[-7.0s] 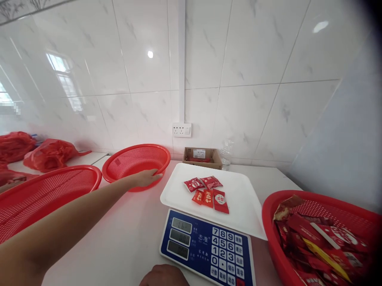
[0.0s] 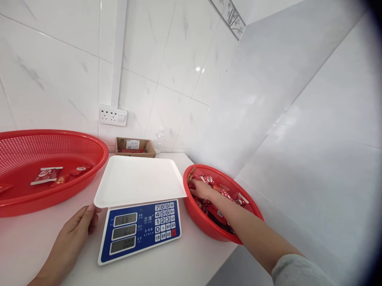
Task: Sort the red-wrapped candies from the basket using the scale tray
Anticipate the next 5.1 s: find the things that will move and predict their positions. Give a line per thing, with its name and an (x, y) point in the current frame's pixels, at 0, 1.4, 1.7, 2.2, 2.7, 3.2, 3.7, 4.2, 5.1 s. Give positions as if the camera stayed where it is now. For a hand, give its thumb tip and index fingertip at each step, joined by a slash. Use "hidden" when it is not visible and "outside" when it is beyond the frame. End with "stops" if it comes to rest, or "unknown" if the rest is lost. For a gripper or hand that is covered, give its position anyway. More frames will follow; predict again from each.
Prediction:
small orange wrapped candy: hidden (170, 183) (163, 183) (157, 188) stops
red and white candy packet: hidden (170, 177) (170, 173) (164, 175) (160, 179) stops
red candy packet: hidden hidden hidden hidden hidden hidden hidden (199, 176) (163, 173)
left hand: (97, 206)/(97, 220) (99, 205)/(102, 218) (99, 205)/(103, 217) (100, 205)/(104, 218) (101, 205)/(105, 218) (102, 206)/(105, 216) (104, 207)/(107, 217) (105, 207)/(108, 214) (105, 207)/(108, 218)
right hand: (189, 189)/(190, 186) (165, 181)/(162, 168) (165, 180)/(161, 168) (160, 178)/(156, 168) (160, 180)/(159, 169) (192, 197)/(188, 196) (189, 203)/(181, 195) (201, 184)/(193, 178) (169, 178)/(166, 170)

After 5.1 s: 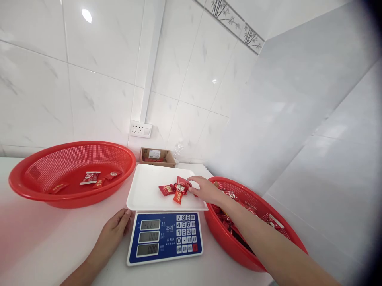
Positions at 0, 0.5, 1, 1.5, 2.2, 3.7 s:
small orange wrapped candy: (178, 197) (178, 197) (178, 197) (178, 197) (178, 197) (171, 201)
red and white candy packet: (180, 188) (181, 189) (181, 189) (183, 191) (187, 194) hidden
right hand: (190, 188)/(186, 180) (188, 199)/(182, 188) (189, 202)/(182, 192) (187, 200)/(182, 192) (199, 198)/(195, 197) (161, 194)/(162, 182)

